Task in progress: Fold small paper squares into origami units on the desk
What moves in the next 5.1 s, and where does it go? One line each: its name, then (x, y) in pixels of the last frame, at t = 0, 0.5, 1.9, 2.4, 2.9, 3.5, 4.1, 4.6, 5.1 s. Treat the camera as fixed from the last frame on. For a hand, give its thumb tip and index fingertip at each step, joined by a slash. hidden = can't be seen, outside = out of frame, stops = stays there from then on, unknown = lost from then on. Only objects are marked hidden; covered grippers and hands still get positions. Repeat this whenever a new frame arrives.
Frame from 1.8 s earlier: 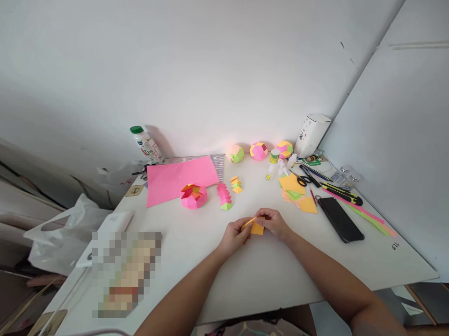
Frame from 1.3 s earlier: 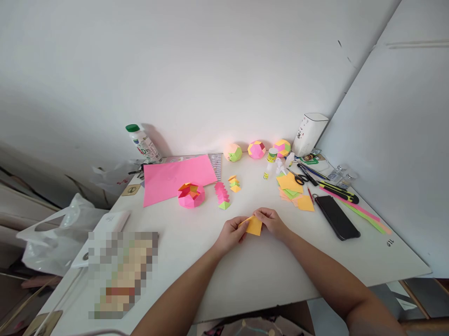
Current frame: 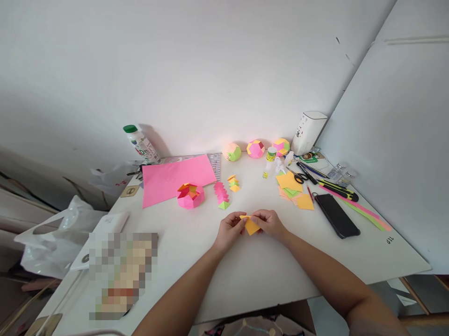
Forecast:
left hand: (247, 218)/(247, 216) (248, 218)/(247, 221) (246, 218)/(245, 220) (249, 223)/(246, 227) (242, 217)/(239, 221) (242, 215)/(242, 223) (245, 216)/(243, 211) (245, 219)/(236, 217) (248, 223)/(248, 212)

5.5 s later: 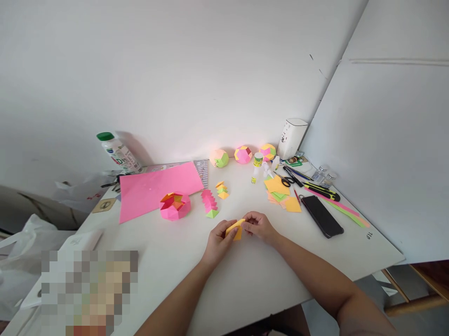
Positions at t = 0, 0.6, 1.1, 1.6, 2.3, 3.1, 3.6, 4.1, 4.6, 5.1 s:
left hand: (237, 228)/(239, 222) (238, 229)/(243, 228) (238, 229)/(242, 230) (238, 228)/(240, 232) (237, 227)/(238, 229) (237, 226)/(239, 232) (237, 226)/(240, 232) (237, 224)/(239, 230) stops

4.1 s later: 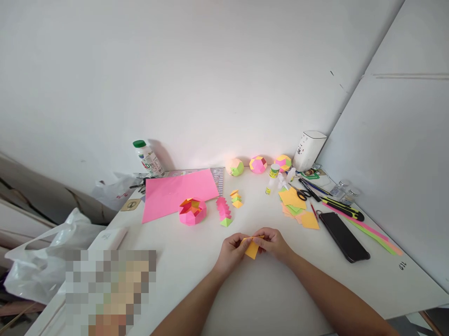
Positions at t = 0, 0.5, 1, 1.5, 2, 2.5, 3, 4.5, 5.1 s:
left hand: (251, 237)/(253, 244) (250, 237)/(250, 241) (249, 238)/(251, 243) (248, 236)/(249, 242) (245, 237)/(250, 237) (250, 238)/(250, 243) (247, 236)/(247, 240) (245, 237)/(243, 241) (252, 244)/(249, 246)

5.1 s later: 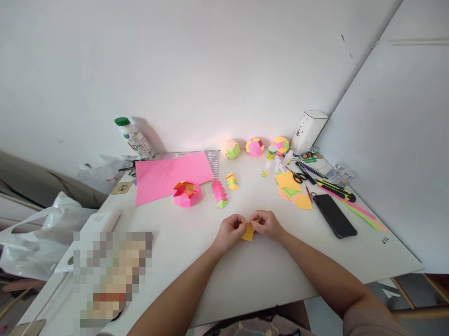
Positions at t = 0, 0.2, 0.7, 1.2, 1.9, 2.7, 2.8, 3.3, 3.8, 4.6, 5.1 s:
yellow-orange paper square: (248, 232) (246, 227) (247, 231) (247, 220) (249, 224) (248, 217) (247, 218) (249, 210) (243, 218) (243, 217) (244, 214)
left hand: (248, 223)/(245, 226) (243, 218)/(240, 222) (246, 220)/(244, 224) (241, 214)/(241, 219) (247, 221)/(245, 211) (249, 222)/(245, 213) (248, 221)/(245, 218) (240, 212)/(246, 220) (239, 212)/(243, 214) (242, 213)/(245, 219) (247, 219)/(248, 220)
right hand: (252, 223)/(252, 224) (257, 215)/(259, 216) (249, 220)/(249, 223) (254, 212)/(252, 216) (251, 218)/(247, 216) (254, 213)/(254, 216) (253, 215)/(253, 216) (255, 214)/(253, 213) (249, 224)/(246, 225) (249, 225)/(247, 225) (251, 220)/(250, 220)

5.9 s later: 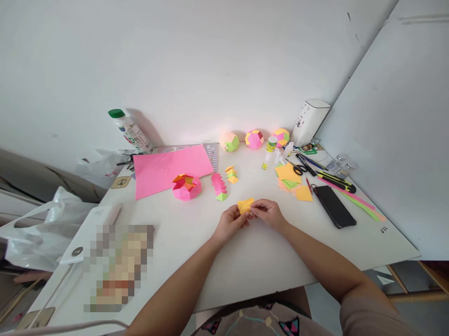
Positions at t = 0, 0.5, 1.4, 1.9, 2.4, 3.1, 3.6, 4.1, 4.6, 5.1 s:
left hand: (249, 212)/(249, 212) (249, 211)/(247, 212) (249, 211)/(246, 218) (249, 211)/(246, 218) (250, 213)/(247, 219) (245, 208)/(245, 213) (250, 214)/(248, 218) (246, 213)/(243, 215) (247, 210)/(239, 210) (244, 210)/(241, 207)
right hand: (251, 209)/(251, 208) (251, 210)/(251, 209) (251, 211)/(250, 196) (250, 212)/(250, 214) (251, 217)/(249, 215) (254, 209)/(254, 210) (251, 214)/(250, 215) (254, 210)/(255, 214) (252, 211)/(251, 213) (257, 206)/(255, 202)

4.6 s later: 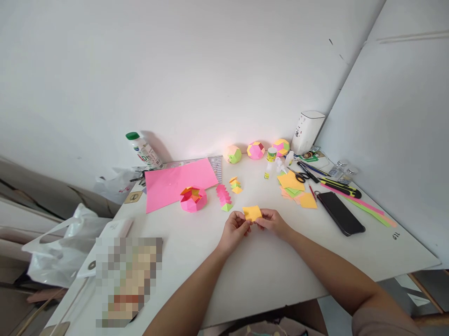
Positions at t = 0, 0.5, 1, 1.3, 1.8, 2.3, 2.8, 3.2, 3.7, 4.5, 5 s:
yellow-orange paper square: (252, 213) (250, 211) (252, 216) (255, 222) stops
left hand: (251, 219)/(243, 220) (248, 219)/(245, 216) (251, 219)/(252, 217) (252, 220)/(248, 224) (250, 219)/(249, 218) (251, 221)/(252, 216) (253, 222)/(254, 215) (253, 222)/(257, 218) (253, 223)/(258, 218) (253, 222)/(259, 220) (254, 223)/(254, 219)
right hand: (256, 219)/(255, 222) (261, 214)/(258, 211) (257, 215)/(253, 215) (256, 217)/(256, 222) (255, 219)/(251, 221) (255, 218)/(255, 222) stops

